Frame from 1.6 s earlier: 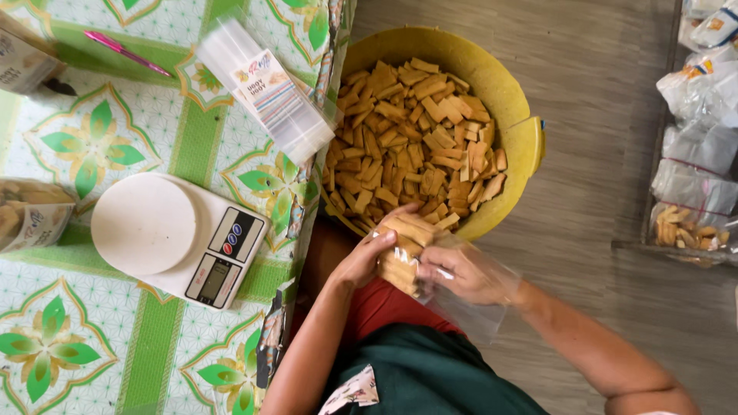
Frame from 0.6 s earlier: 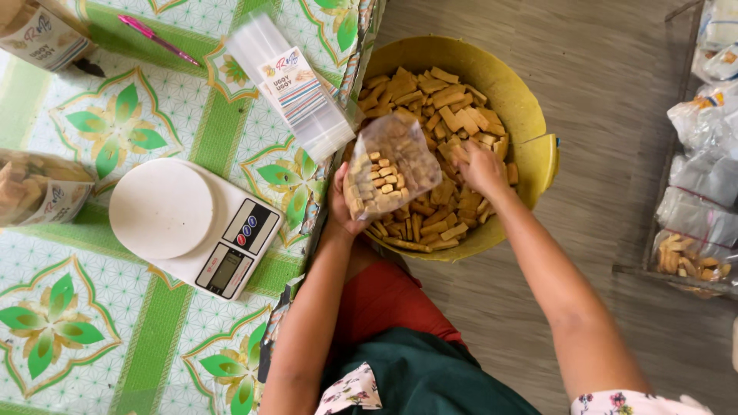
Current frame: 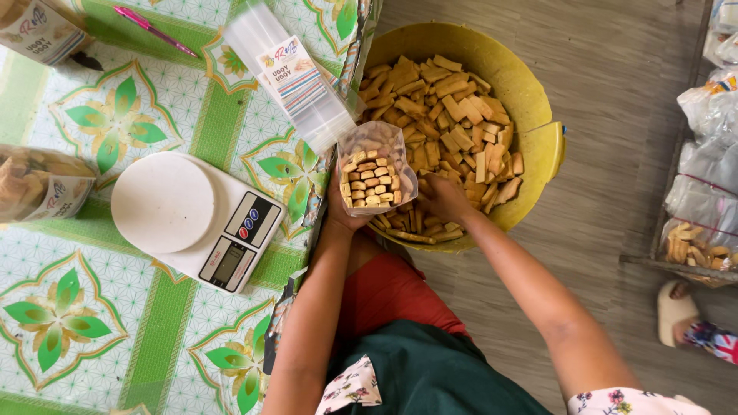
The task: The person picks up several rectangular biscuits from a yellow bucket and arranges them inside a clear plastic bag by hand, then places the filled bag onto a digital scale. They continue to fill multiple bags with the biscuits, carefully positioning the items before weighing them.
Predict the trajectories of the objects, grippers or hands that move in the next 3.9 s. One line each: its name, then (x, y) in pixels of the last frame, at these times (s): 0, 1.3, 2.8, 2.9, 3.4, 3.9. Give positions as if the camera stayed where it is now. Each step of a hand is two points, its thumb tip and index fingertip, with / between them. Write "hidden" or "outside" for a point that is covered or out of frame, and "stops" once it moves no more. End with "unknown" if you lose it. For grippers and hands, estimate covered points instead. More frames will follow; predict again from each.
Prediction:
clear plastic bag of biscuits: (372, 175) (354, 195) (351, 204) stops
handful of rectangular biscuits: hidden hidden (422, 121) (431, 128) (381, 138) hidden
right hand: (419, 198)/(423, 184) (398, 174)/(401, 150) (399, 132)/(402, 123) (429, 126)/(420, 120) (382, 156)/(381, 137) (368, 153)/(372, 147)

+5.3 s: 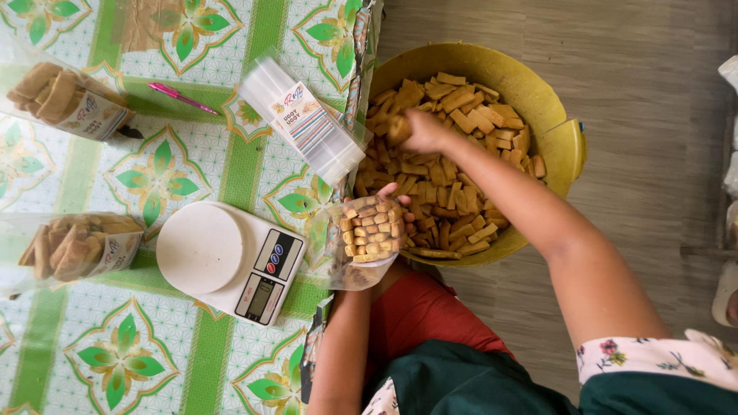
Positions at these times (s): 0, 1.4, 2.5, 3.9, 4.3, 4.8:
clear plastic bag of biscuits: (366, 235) (424, 197) (455, 194) (444, 230) (339, 300) (135, 290)
handful of rectangular biscuits: (398, 129) (446, 150) (472, 173) hidden hidden hidden
left hand: (346, 200)/(392, 186) (385, 186)/(417, 179) (418, 171)/(454, 168) (396, 216)/(448, 207) (397, 316)/(327, 253) (211, 281)/(93, 273)
right hand: (400, 152)/(399, 127) (448, 186)/(429, 139) (501, 204)/(461, 166) (458, 309)/(458, 284) (374, 332)/(369, 317) (140, 290)/(141, 278)

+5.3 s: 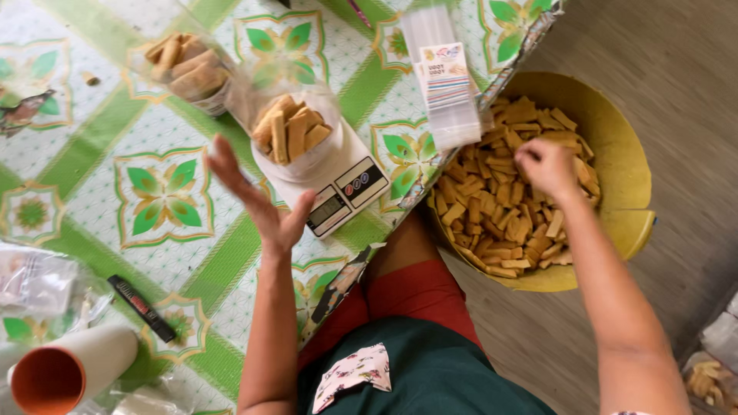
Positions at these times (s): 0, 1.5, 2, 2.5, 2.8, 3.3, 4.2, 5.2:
clear plastic bag of biscuits: (291, 133) (291, 133) (318, 90) outside (97, 9) stops
clear plastic bag of biscuits: (191, 71) (191, 71) (191, 71) (185, 51) (246, 101) (283, 109) stops
left hand: (318, 193)/(207, 162) (487, 242)/(492, 221) (252, 167)/(222, 157) (224, 79)/(142, 39) (288, 136)/(199, 91) (274, 201)/(232, 200) (276, 255)/(254, 249) (317, 238)/(312, 234)
right hand: (517, 154)/(517, 149) (458, 188)/(456, 178) (304, 35)/(329, 23) outside (315, 48)/(310, 31) (287, 77)/(281, 57) (282, 93)/(266, 91) (489, 167)/(491, 169)

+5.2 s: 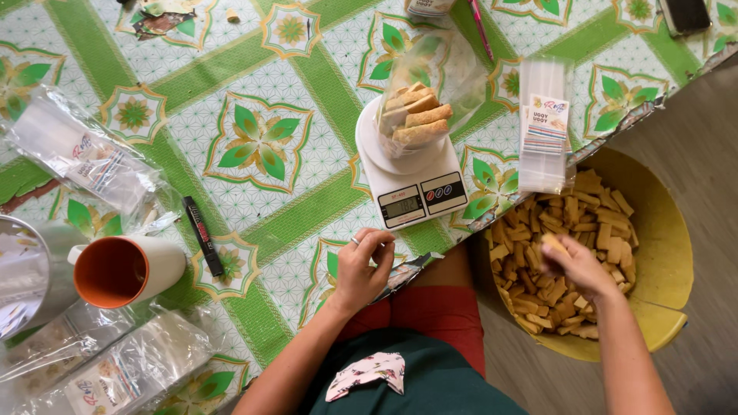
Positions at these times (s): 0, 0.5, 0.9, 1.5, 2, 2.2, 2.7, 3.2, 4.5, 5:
rectangular biscuit: (555, 246) (566, 228) (577, 210) (604, 168) hidden hidden hidden hidden hidden hidden
left hand: (391, 245)/(391, 239) (387, 245)/(383, 235) (374, 252)/(368, 241) (378, 245)/(370, 234) (386, 245)/(373, 223) (386, 247)/(368, 222) (378, 253)/(372, 233) (386, 254)/(387, 241) (389, 257)/(392, 251) (396, 260)/(401, 255)
right hand: (543, 246)/(541, 248) (526, 155)/(529, 140) (422, 133)/(415, 127) (606, 164)/(587, 149) (568, 253)/(571, 253) (537, 247)/(540, 241) (541, 237)/(540, 229) (506, 251)/(513, 239) (534, 250)/(539, 248) (455, 113)/(454, 83)

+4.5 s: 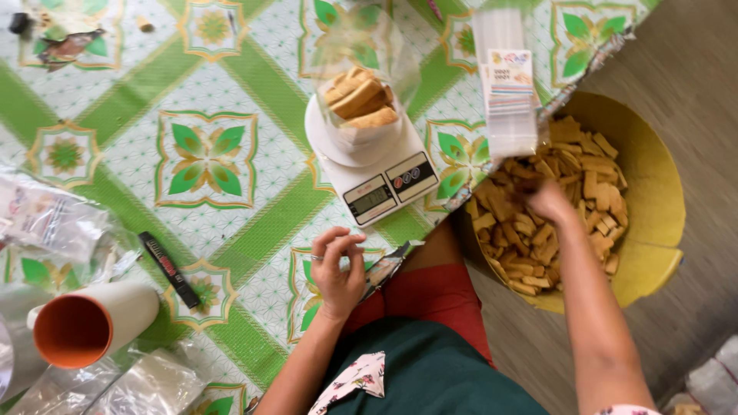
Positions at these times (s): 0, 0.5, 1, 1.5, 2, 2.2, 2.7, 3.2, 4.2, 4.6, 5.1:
clear plastic bag of biscuits: (361, 100) (361, 100) (361, 100) (361, 100) (348, 87) (283, 33) outside outside stops
empty clear plastic bag: hidden hidden hidden hidden hidden hidden hidden hidden (581, 271) (519, 282) (525, 285)
left hand: (356, 243)/(356, 238) (361, 247)/(364, 242) (377, 153)/(268, 71) (383, 151)/(278, 64) (369, 128)/(275, 53) (317, 64)/(202, 9) outside outside (545, 316)/(582, 314) (508, 261)/(510, 275) (518, 249)/(508, 279)
right hand: (508, 198)/(514, 194) (370, 88)/(355, 54) (388, 108)/(379, 83) (463, 104)/(470, 43) (515, 112)/(525, 64) (520, 117)/(519, 87) outside outside (591, 268)/(580, 252) (545, 273)/(532, 279) (559, 281)/(530, 290)

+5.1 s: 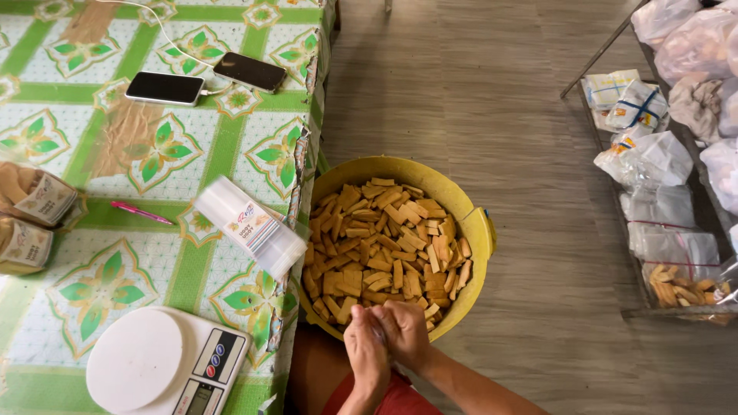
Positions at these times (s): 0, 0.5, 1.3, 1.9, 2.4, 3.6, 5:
empty clear plastic bag: (379, 334) (392, 348) (402, 329) (393, 244) (394, 264) (441, 366) (440, 369)
left hand: (355, 311)/(377, 335) (375, 326)/(371, 319) (397, 317)/(390, 310) (401, 283)/(412, 242) (419, 296)/(419, 271) (411, 377)/(409, 309) (398, 375)/(395, 319)
right hand: (378, 317)/(385, 335) (393, 286)/(400, 295) (412, 317)/(408, 305) (404, 257)/(404, 237) (367, 278)/(356, 243) (389, 361)/(377, 359) (394, 377)/(371, 350)

